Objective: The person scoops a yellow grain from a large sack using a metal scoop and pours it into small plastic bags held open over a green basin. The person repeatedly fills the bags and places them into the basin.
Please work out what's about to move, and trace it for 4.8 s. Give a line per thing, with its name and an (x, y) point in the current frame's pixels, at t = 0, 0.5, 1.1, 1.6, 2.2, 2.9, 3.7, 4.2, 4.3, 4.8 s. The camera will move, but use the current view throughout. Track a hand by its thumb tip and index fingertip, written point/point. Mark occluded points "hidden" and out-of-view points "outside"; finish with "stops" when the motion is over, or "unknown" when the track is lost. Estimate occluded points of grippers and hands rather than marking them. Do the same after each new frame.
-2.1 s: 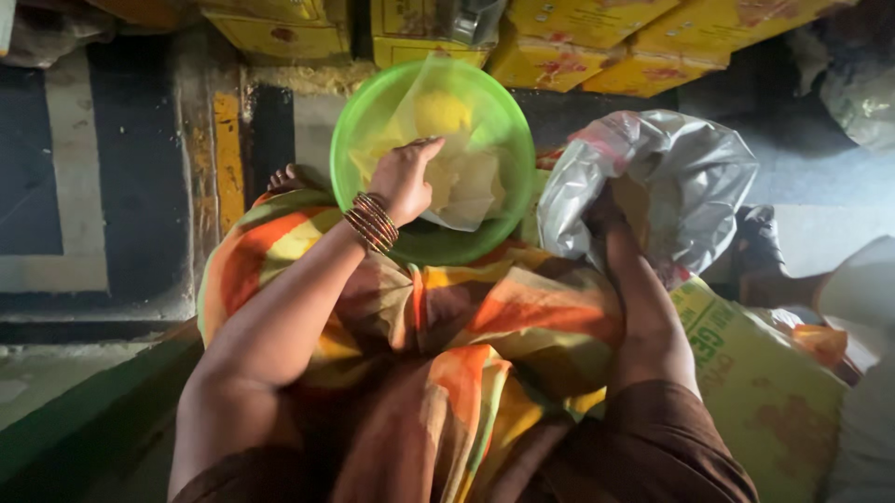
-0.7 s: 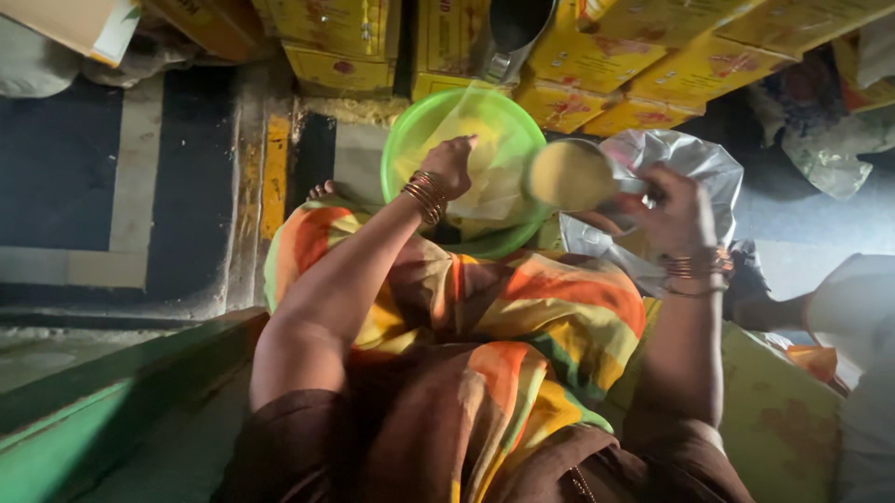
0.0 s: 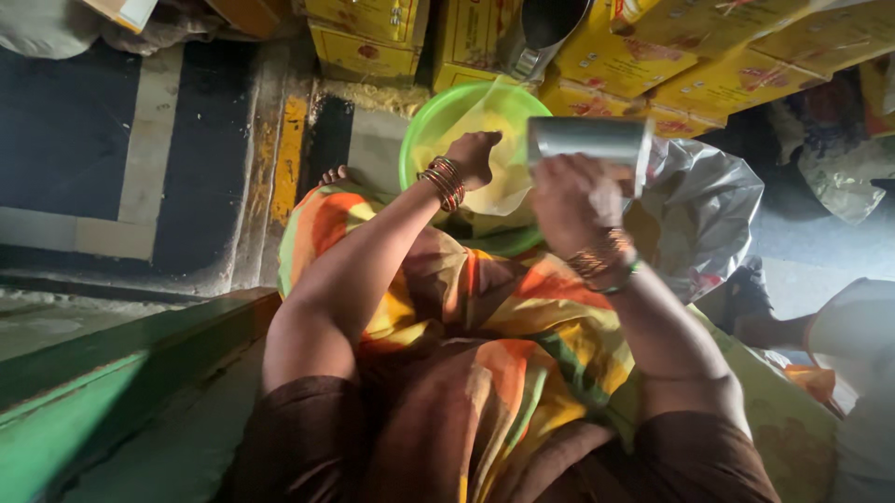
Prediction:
steel scoop mug: (587, 154) (651, 208) (646, 229) (649, 230) (653, 231) (598, 193) (685, 219) hidden hidden hidden
small clear plastic bag of yellow grain: (495, 182) (500, 189) (500, 196) (491, 186) (501, 191) (489, 189) (493, 190) (481, 175) (479, 176) (484, 200)
left hand: (476, 167)/(499, 134) (471, 168)/(494, 141) (469, 181)/(489, 150) (458, 177)/(482, 147) (465, 177)/(486, 147) (463, 174)/(485, 148) (462, 171)/(487, 144) (453, 158)/(477, 131) (441, 155)/(471, 131) (450, 184)/(456, 184)
right hand: (544, 180)/(543, 162) (669, 198)/(689, 201) (654, 206)/(666, 217) (597, 224)/(611, 231) (677, 226)/(687, 235) (569, 218)/(594, 212) (712, 216)/(746, 210) (507, 202)/(514, 200) (513, 207)/(518, 204) (502, 240)/(503, 236)

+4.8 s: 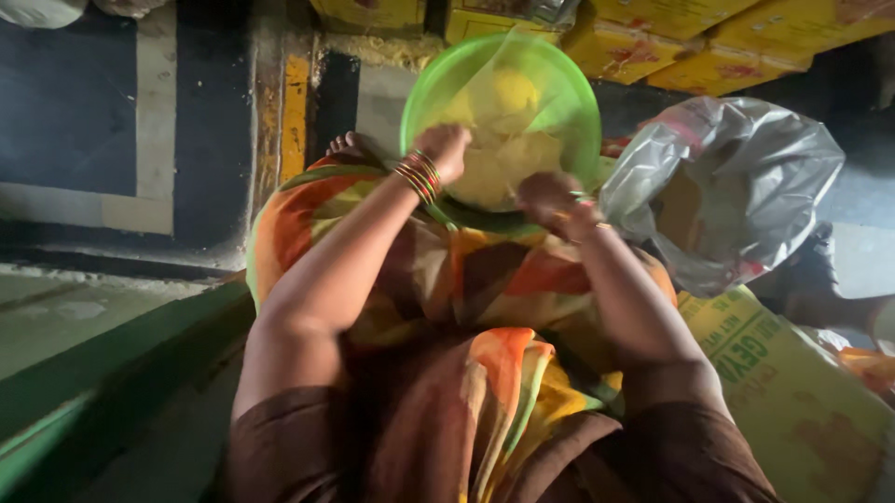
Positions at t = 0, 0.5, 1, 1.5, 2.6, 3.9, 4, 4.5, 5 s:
small clear plastic bag of yellow grain: (489, 170) (482, 189) (474, 177) (450, 158) (468, 164) (477, 185) (464, 185) (456, 185) (467, 178)
left hand: (452, 155)/(459, 153) (477, 162)/(483, 163) (453, 160)/(468, 152) (426, 128)/(428, 124) (434, 137)/(435, 133) (463, 172)/(463, 172) (469, 166)/(469, 168) (425, 151)/(450, 137) (446, 144)/(480, 132)
right hand: (509, 215)/(511, 210) (508, 204)/(513, 204) (493, 206)/(501, 207) (462, 198)/(457, 185) (508, 190)/(515, 192) (657, 168)/(661, 174) (677, 180)/(684, 186) (626, 220)/(632, 226) (623, 224)/(631, 230)

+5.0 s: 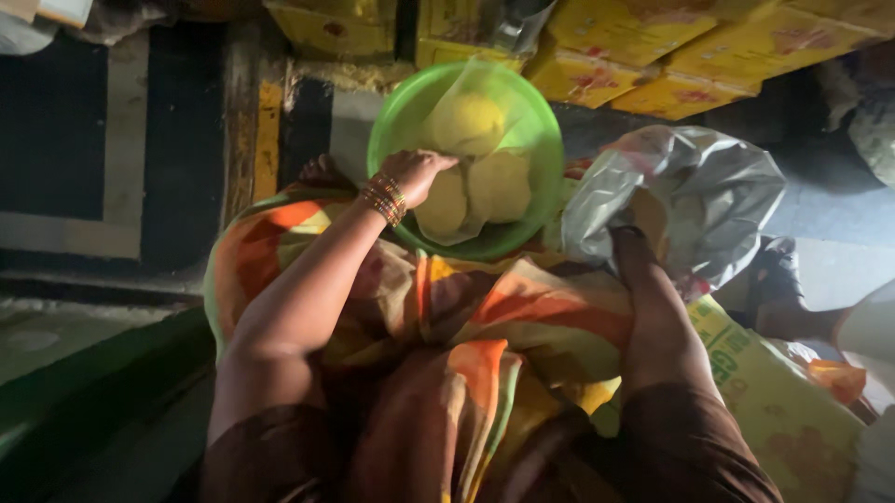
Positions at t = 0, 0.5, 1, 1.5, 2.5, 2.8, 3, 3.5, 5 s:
steel scoop mug: hidden hidden hidden hidden (650, 200) (534, 195) (534, 188) (576, 191) (622, 224)
left hand: (424, 169)/(457, 158) (420, 179)/(451, 170) (422, 180)/(452, 173) (426, 178)/(451, 170) (431, 168)/(456, 161) (430, 171)/(449, 166) (434, 167)/(453, 162) (431, 170)/(450, 166) (427, 174)/(427, 177)
right hand: (600, 246)/(608, 252) (593, 246)/(603, 251) (595, 236)/(606, 238) (584, 207)/(593, 200) (679, 239)/(691, 230) (503, 236)/(528, 232) (481, 239)/(491, 227) (545, 234)/(565, 226) (469, 238)/(469, 232)

